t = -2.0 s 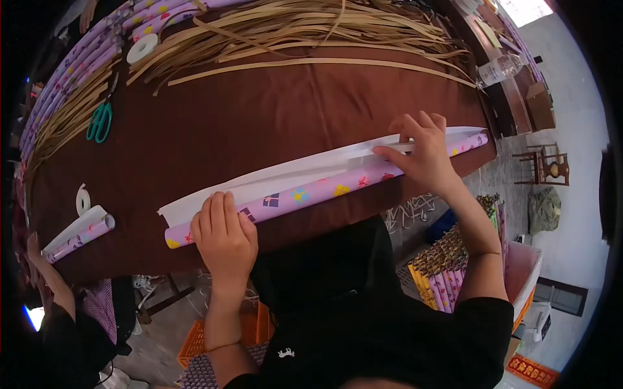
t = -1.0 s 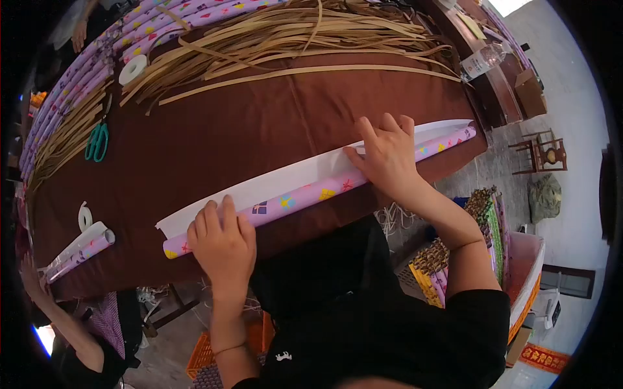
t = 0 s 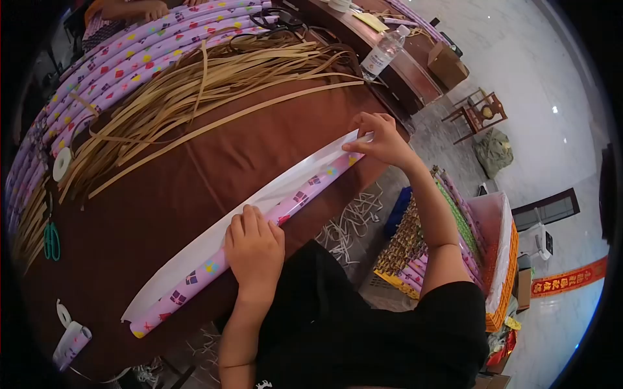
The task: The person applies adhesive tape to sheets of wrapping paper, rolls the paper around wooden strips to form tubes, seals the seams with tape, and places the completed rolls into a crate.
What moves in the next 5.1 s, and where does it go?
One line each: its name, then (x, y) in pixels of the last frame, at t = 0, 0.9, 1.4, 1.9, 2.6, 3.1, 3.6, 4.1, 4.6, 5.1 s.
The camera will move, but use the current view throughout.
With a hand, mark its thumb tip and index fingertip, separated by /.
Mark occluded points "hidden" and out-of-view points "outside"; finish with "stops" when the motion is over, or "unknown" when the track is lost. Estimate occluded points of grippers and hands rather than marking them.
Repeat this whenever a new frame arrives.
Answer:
purple patterned wrapping paper sheet: (248, 224) (263, 210) (255, 219) (249, 224) (263, 213) (264, 211) (261, 211) (276, 190) (273, 197) (274, 192)
white double-sided tape roll: (366, 139) (343, 141) (325, 152) (314, 160) (380, 128) (371, 126) (363, 129) (366, 130) (368, 130) (375, 121)
left hand: (268, 224)/(255, 210) (266, 222)/(253, 208) (254, 235)/(236, 223) (308, 184)/(298, 181) (310, 185)/(295, 177) (309, 185)/(295, 177) (309, 186)/(295, 175) (324, 151)/(310, 151) (353, 134)/(344, 128) (356, 132)/(351, 130)
right hand: (345, 152)/(354, 132) (328, 146)/(344, 130) (312, 156)/(325, 136) (306, 160)/(317, 142) (368, 130)/(382, 119) (358, 129)/(373, 119) (354, 131)/(366, 119) (354, 131)/(364, 119) (364, 130)/(370, 119) (369, 129)/(377, 117)

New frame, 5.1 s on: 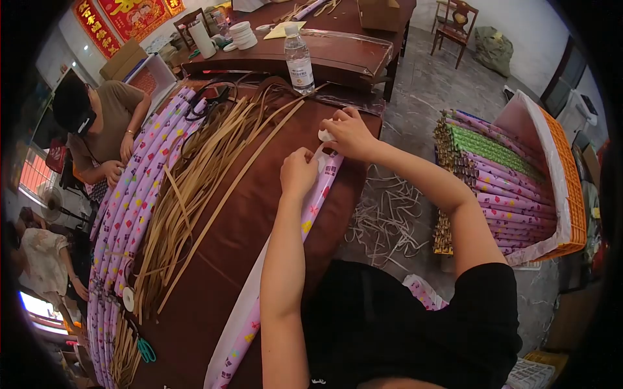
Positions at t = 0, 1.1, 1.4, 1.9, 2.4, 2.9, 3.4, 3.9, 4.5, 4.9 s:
purple patterned wrapping paper sheet: (274, 253) (273, 253) (273, 255) (269, 282) (270, 282) (272, 279) (268, 282) (260, 293) (259, 282) (255, 288)
white double-sided tape roll: (326, 135) hidden hidden (321, 131) (319, 131) (325, 124) (300, 135) stops
left hand: (314, 159)/(311, 159) (319, 152)/(314, 152) (318, 150)/(316, 151) (319, 149)/(318, 152) (319, 149)/(316, 150) (317, 148)/(316, 150) (313, 147)/(311, 146) (292, 120)/(306, 126) (251, 334)/(225, 329) (249, 335)/(230, 333)
right hand: (326, 147)/(324, 131) (327, 149)/(325, 147) (329, 148)/(323, 146) (329, 147)/(319, 145) (328, 146)/(322, 145) (331, 135)/(326, 131) (288, 125)/(286, 114) (314, 230)/(296, 219) (318, 208)/(306, 199) (300, 221)/(292, 210)

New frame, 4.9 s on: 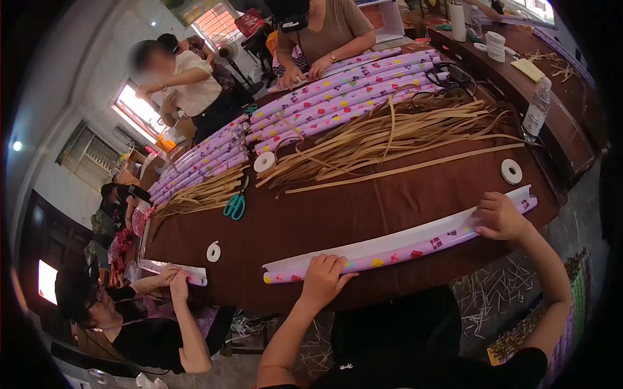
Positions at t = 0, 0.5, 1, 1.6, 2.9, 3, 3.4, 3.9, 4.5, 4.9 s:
purple patterned wrapping paper sheet: (404, 247) (401, 247) (402, 243) (408, 242) (384, 251) stops
left hand: (355, 275)/(344, 260) (356, 277)/(345, 258) (327, 268)/(317, 262) (268, 268)/(249, 260) (266, 269)/(240, 260) (267, 269)/(240, 260) (266, 269)/(238, 260) (267, 270)/(239, 259) (260, 266)/(241, 254) (260, 265)/(242, 252)
right hand: (476, 231)/(478, 218) (285, 263)/(289, 265) (281, 265)/(279, 262) (274, 265)/(272, 262) (272, 266)/(273, 264) (271, 267)/(273, 265) (270, 268)/(272, 264) (269, 266)/(272, 262) (266, 253)/(266, 249) (266, 252)/(266, 248)

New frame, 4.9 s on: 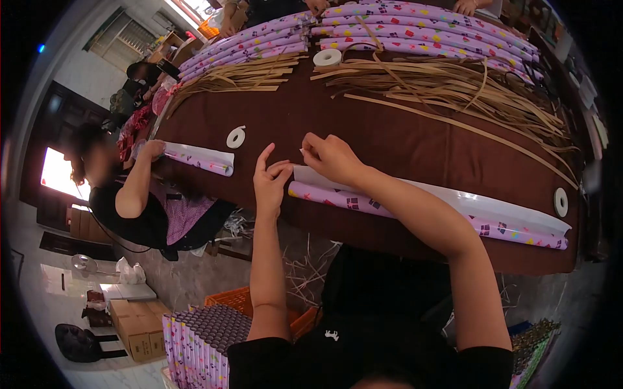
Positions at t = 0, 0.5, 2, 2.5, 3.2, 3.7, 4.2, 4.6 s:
purple patterned wrapping paper sheet: (435, 202) (446, 205) (446, 208) (442, 208) (441, 207) (441, 213) (447, 203) (451, 202)
left hand: (291, 166)/(273, 145) (290, 162)/(285, 144) (417, 224)/(418, 202) (418, 225)/(418, 201) (418, 225)/(419, 200) (407, 227)/(419, 202) (410, 214)/(426, 193) (413, 210)/(429, 190)

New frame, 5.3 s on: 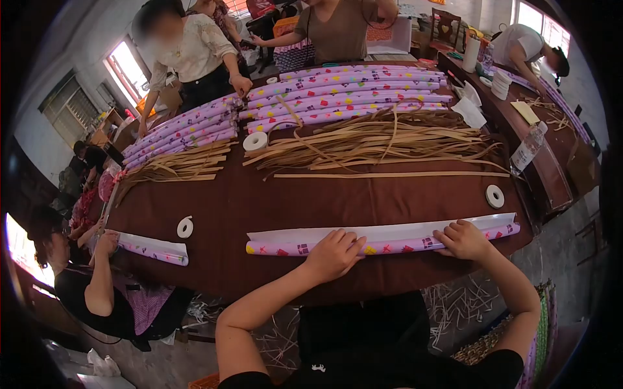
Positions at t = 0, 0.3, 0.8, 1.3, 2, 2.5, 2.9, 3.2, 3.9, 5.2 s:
white double-sided tape roll: (494, 196) (494, 196) (494, 196) (497, 189) (502, 185) stops
long thin tan strip: (397, 174) (397, 174) (397, 174) (397, 174) (396, 174) (398, 193) (394, 245) (387, 248) (381, 248) (357, 220)
left hand: (359, 257)/(365, 238) (363, 260)/(367, 239) (361, 258)/(370, 240) (362, 258)/(370, 239) (362, 257)/(367, 237) (365, 259)/(368, 224) (362, 259)/(369, 224) (361, 261)/(367, 223) (360, 259)/(364, 218) (363, 264)/(356, 228)
right hand: (440, 252)/(437, 234) (438, 252)/(437, 234) (454, 239)/(458, 221) (495, 195)/(502, 192) (395, 179)/(396, 174) (405, 203)/(400, 191) (395, 255)/(382, 232) (393, 264)/(374, 237) (392, 252)/(379, 232) (329, 176)/(317, 181)

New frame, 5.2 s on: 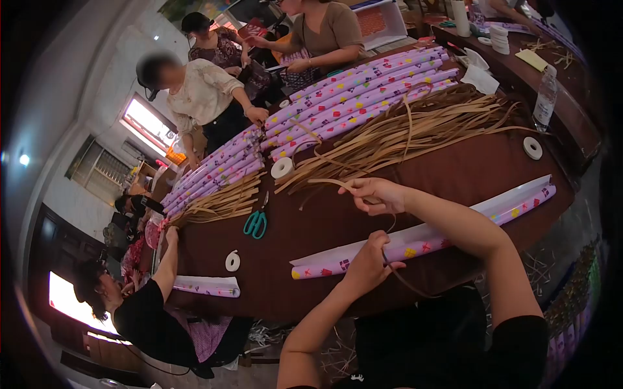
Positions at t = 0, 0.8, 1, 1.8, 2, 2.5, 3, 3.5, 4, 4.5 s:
long thin tan strip: (391, 224) (392, 219) (389, 232) (385, 268) (384, 267) (367, 272) (370, 254) (373, 247) (375, 246) (380, 243)
left hand: (403, 267)/(389, 233) (350, 235)/(350, 231) (304, 236)/(305, 227) (300, 268)/(299, 265) (308, 270)/(305, 268) (317, 267)/(315, 265) (300, 272)/(299, 267) (293, 265)/(287, 255) (294, 261)/(290, 257) (293, 259)/(290, 257)
right hand: (352, 188)/(342, 195) (358, 221)/(357, 234) (358, 241)/(358, 255) (374, 270)/(360, 277) (381, 271)/(370, 277) (359, 272)/(353, 262) (358, 261)/(351, 256) (350, 255)/(347, 251) (352, 251)/(344, 248) (353, 249)/(344, 248)

